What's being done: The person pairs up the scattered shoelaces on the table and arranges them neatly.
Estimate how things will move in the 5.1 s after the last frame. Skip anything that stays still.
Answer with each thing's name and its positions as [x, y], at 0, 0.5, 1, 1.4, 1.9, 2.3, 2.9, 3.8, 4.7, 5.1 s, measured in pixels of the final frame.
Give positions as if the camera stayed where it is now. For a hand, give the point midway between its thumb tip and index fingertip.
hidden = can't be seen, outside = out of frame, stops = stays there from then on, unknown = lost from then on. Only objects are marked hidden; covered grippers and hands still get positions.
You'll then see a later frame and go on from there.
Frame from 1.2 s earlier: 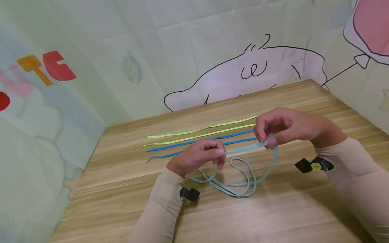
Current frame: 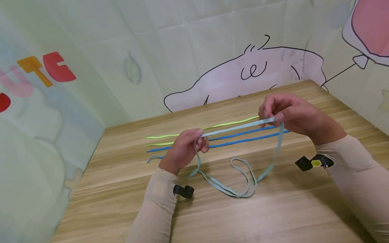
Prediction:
light blue shoelace: [238, 127] [232, 122] [229, 122] [228, 123] [226, 130] [225, 130] [225, 130] [224, 136] [226, 141] [228, 144]
left hand: [193, 139] [179, 133] [170, 133] [168, 135] [158, 140] [155, 140] [152, 141] [154, 144] [156, 150] [158, 153]
right hand: [264, 119] [264, 112] [270, 112] [269, 112] [273, 117] [274, 115] [273, 114] [271, 125] [274, 132] [278, 134]

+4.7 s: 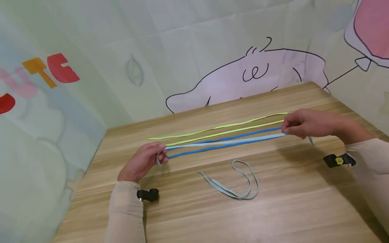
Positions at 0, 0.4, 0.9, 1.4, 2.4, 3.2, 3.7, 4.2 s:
light blue shoelace: [227, 142] [230, 145] [232, 149] [232, 154] [233, 153] stops
left hand: [158, 151] [159, 154] [162, 156] [162, 155] [158, 154] [151, 152] [149, 151] [152, 147]
right hand: [276, 133] [280, 136] [284, 137] [287, 137] [297, 136] [298, 131] [302, 124] [291, 122]

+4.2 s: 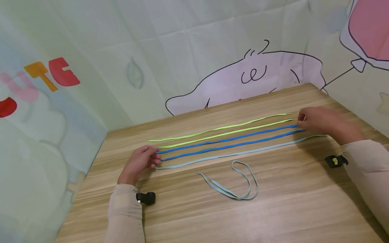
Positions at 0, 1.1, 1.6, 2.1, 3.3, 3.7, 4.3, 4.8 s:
light blue shoelace: [249, 184] [249, 184] [249, 184] [251, 184] [252, 178] [255, 173] [253, 174] [249, 173]
left hand: [152, 149] [194, 160] [203, 178] [201, 184] [198, 189] [198, 185] [202, 175] [197, 173]
right hand: [289, 123] [249, 148] [241, 167] [244, 173] [252, 158] unknown

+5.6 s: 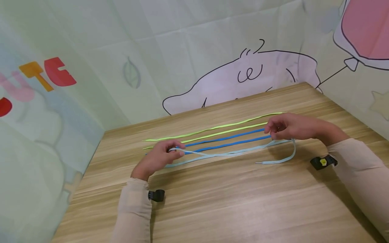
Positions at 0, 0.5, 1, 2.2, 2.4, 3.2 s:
left hand: [177, 151] [170, 155] [168, 159] [159, 167] [159, 170] [156, 173]
right hand: [261, 135] [263, 135] [269, 137] [281, 133] [283, 134] [291, 137]

